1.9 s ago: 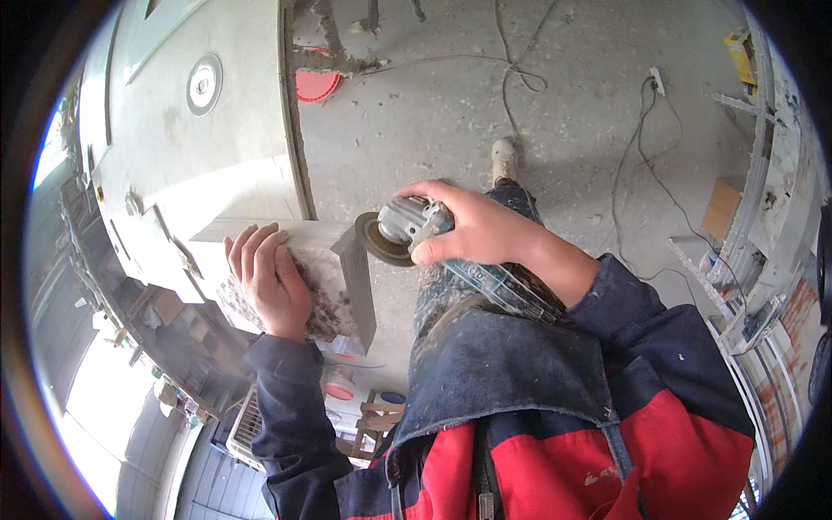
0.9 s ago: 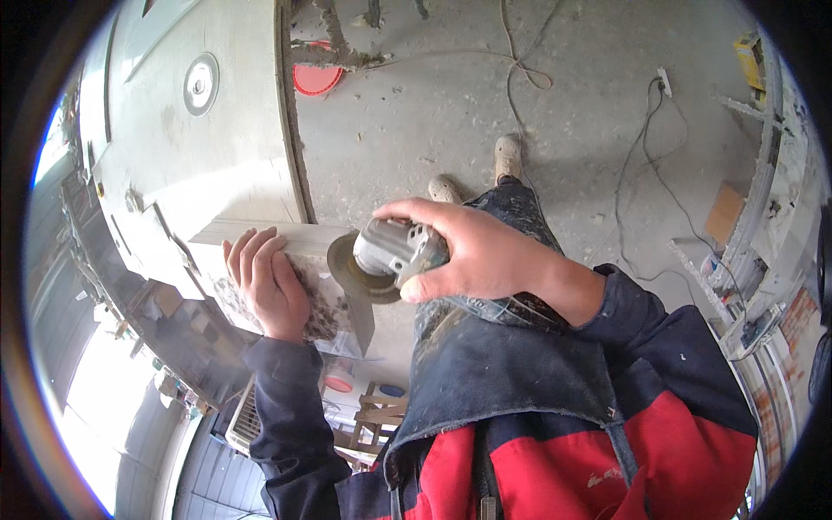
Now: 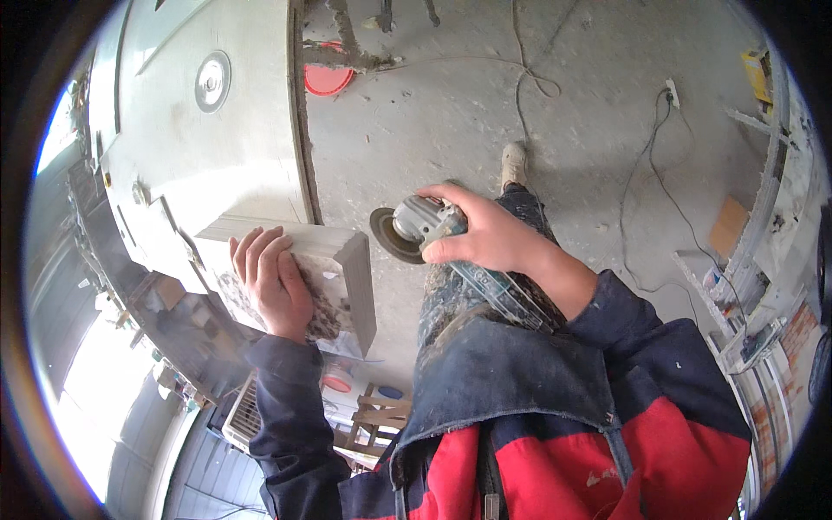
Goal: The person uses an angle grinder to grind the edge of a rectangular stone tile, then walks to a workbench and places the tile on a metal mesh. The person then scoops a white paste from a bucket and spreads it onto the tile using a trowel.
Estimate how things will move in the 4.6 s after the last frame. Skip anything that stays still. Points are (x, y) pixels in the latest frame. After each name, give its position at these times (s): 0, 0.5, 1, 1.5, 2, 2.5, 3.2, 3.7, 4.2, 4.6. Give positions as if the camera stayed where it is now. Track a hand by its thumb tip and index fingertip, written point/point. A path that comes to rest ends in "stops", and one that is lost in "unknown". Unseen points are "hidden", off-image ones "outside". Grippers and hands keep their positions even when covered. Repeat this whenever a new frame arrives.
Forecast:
angle grinder: (458, 252) (456, 250) (451, 253) (448, 249) (447, 250) (475, 237) (187, 204) (210, 174) (210, 186) (210, 186)
brown-speckled stone tile: (307, 292) (307, 293) (308, 293) (307, 292) (308, 292) (288, 278) (292, 263) (292, 257) (296, 257) (337, 267)
left hand: (282, 251)/(287, 236) (283, 250)/(286, 237) (282, 251)/(286, 238) (282, 249)/(286, 236) (284, 247)/(287, 233) (298, 235)/(290, 218) (308, 216)/(284, 202) (275, 217)/(240, 207) (245, 224)/(251, 225) (278, 242)/(282, 240)
right hand: (429, 259)/(415, 198) (424, 260)/(413, 201) (424, 267)/(411, 204) (423, 266)/(409, 204) (422, 267)/(407, 204) (473, 106)/(427, 130) (269, 116)/(270, 108) (374, 115)/(336, 58) (369, 236)/(373, 219) (418, 241)/(412, 220)

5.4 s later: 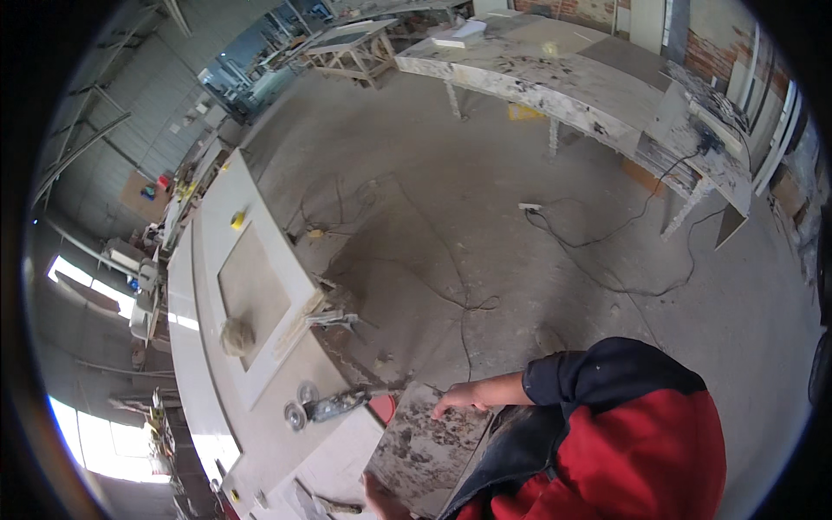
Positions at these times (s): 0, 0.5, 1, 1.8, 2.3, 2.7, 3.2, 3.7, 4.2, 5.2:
brown-speckled stone tile: (426, 448) (448, 412) (349, 439) (207, 247) (245, 161) (252, 135) (245, 134) (248, 126) (245, 126) (231, 134)
right hand: (434, 417)/(433, 414) (442, 381)/(442, 382) (400, 389)/(405, 389) (249, 216)/(260, 227) (275, 147)/(279, 157) (277, 129)/(280, 137) (261, 129)/(264, 136) (263, 121)/(265, 126) (255, 122)/(256, 127) (238, 131)/(239, 134)

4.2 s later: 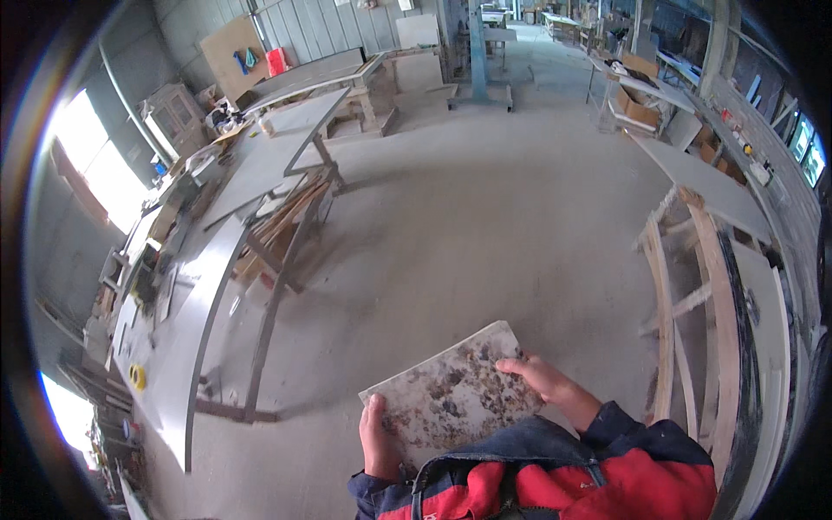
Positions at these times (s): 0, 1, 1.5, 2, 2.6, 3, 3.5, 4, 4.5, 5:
brown-speckled stone tile: (450, 390) (424, 131) (404, 88) (372, 79) (319, 95) (290, 107) (276, 131) (265, 135) stops
stack of grey stone tiles: hidden (414, 99) (391, 64) (356, 63) (303, 84) hidden hidden hidden hidden (240, 128)
left hand: (373, 400)/(393, 395) (385, 141)/(394, 144) (377, 87)/(381, 92) (353, 80)/(356, 87) (301, 98)/(305, 103) (277, 109)/(280, 114) (261, 142)/(265, 146) (250, 147)/(255, 150) (272, 130)/(258, 140) (277, 128)/(261, 135)
right hand: (499, 365)/(490, 361) (446, 112)/(444, 119) (423, 81)/(420, 86) (377, 72)/(375, 79) (322, 90)/(323, 97) (288, 103)/(289, 110) (271, 126)/(275, 132) (263, 128)/(267, 134) (265, 123)/(271, 129) (268, 118)/(272, 123)

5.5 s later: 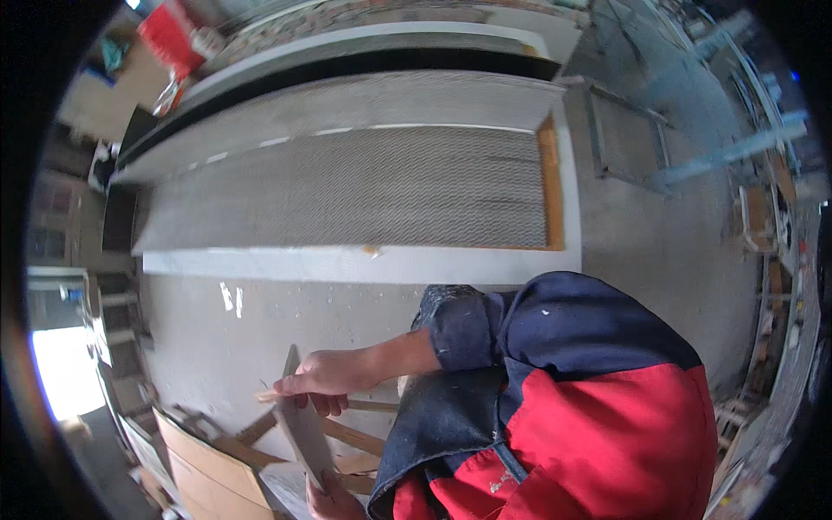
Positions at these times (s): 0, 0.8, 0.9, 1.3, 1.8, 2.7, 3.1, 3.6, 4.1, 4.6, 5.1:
brown-speckled stone tile: (299, 422) (489, 202) (497, 194) (497, 179) (478, 183) (491, 169) (519, 153) (517, 158) (521, 159) (504, 159) (500, 159)
left hand: (332, 460)/(325, 456) (495, 232)/(480, 243) (510, 216)/(493, 228) (511, 195)/(495, 204) (489, 204)/(476, 207) (503, 191)/(486, 194) (524, 221)/(502, 212) (524, 247)/(501, 238) (524, 240)/(501, 231) (506, 162)/(487, 171) (505, 163)/(488, 169)
right hand: (288, 376)/(317, 393) (623, 219)/(614, 227) (631, 211)/(623, 217) (646, 184)/(641, 187) (639, 176)/(630, 178) (584, 112)/(573, 110) (505, 86)/(499, 85) (501, 82)/(498, 86) (511, 83)/(504, 83) (579, 123)/(571, 118) (599, 168)/(594, 166)

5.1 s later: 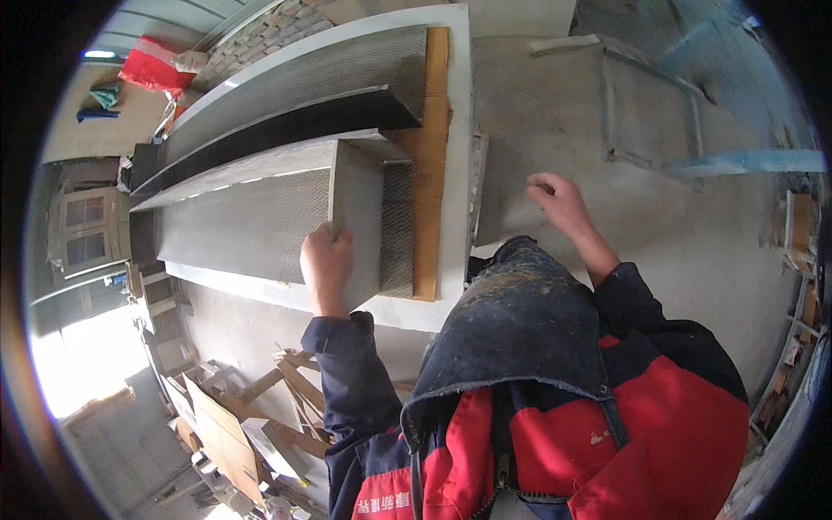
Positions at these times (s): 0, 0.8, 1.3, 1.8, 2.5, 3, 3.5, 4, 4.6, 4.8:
brown-speckled stone tile: (356, 214) (350, 232) (351, 232) (351, 225) (290, 325) (261, 455) (272, 449) (244, 450) hidden hidden
left hand: (347, 228)/(339, 231) (358, 306)/(332, 294) (378, 335)/(353, 331) (370, 285)/(324, 280) (317, 352)/(317, 346) (288, 463)/(278, 458) (306, 459)/(292, 462) (250, 458)/(251, 466) (132, 424)/(128, 428) (124, 408)/(120, 412)
right hand: (528, 189)/(530, 181) (341, 135)/(347, 121) (350, 114)/(356, 110) (372, 94)/(373, 85) (464, 199)/(459, 196) (309, 302)/(309, 298) (240, 316)/(242, 315) (183, 319)/(185, 319) (160, 321)/(163, 321) (161, 330)/(164, 330)

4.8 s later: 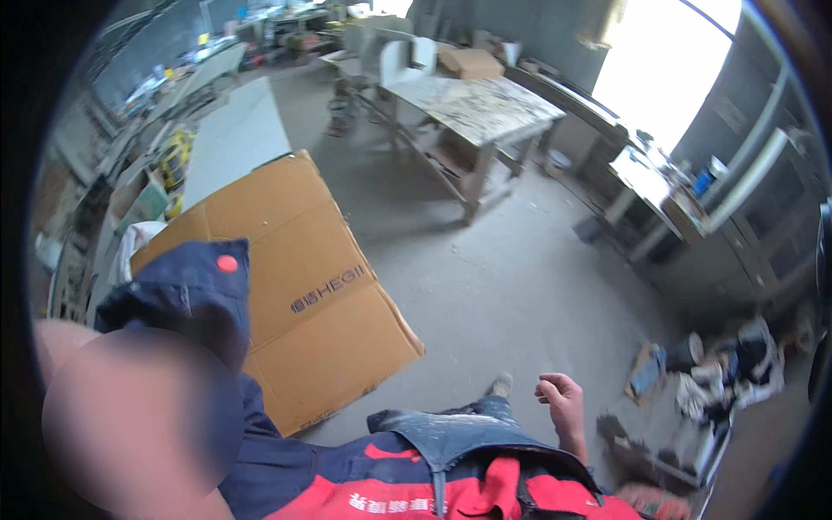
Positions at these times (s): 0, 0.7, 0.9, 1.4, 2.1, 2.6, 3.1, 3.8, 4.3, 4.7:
left hand: (169, 461)/(70, 407) (423, 17)/outside outside (329, 71)/(321, 67) (294, 84)/(298, 92) (275, 65)/(274, 70) (258, 65)/(258, 68) (258, 52)/(257, 55) (255, 52)/(255, 55) (257, 60)/(257, 62)
right hand: (545, 383)/(540, 378) (497, 189)/(491, 191) (473, 162)/(470, 165) (383, 120)/(382, 123) (306, 84)/(302, 92) (291, 70)/(289, 77) (285, 58)/(284, 64) (272, 48)/(271, 52) (283, 56)/(284, 58) (287, 70)/(286, 72)

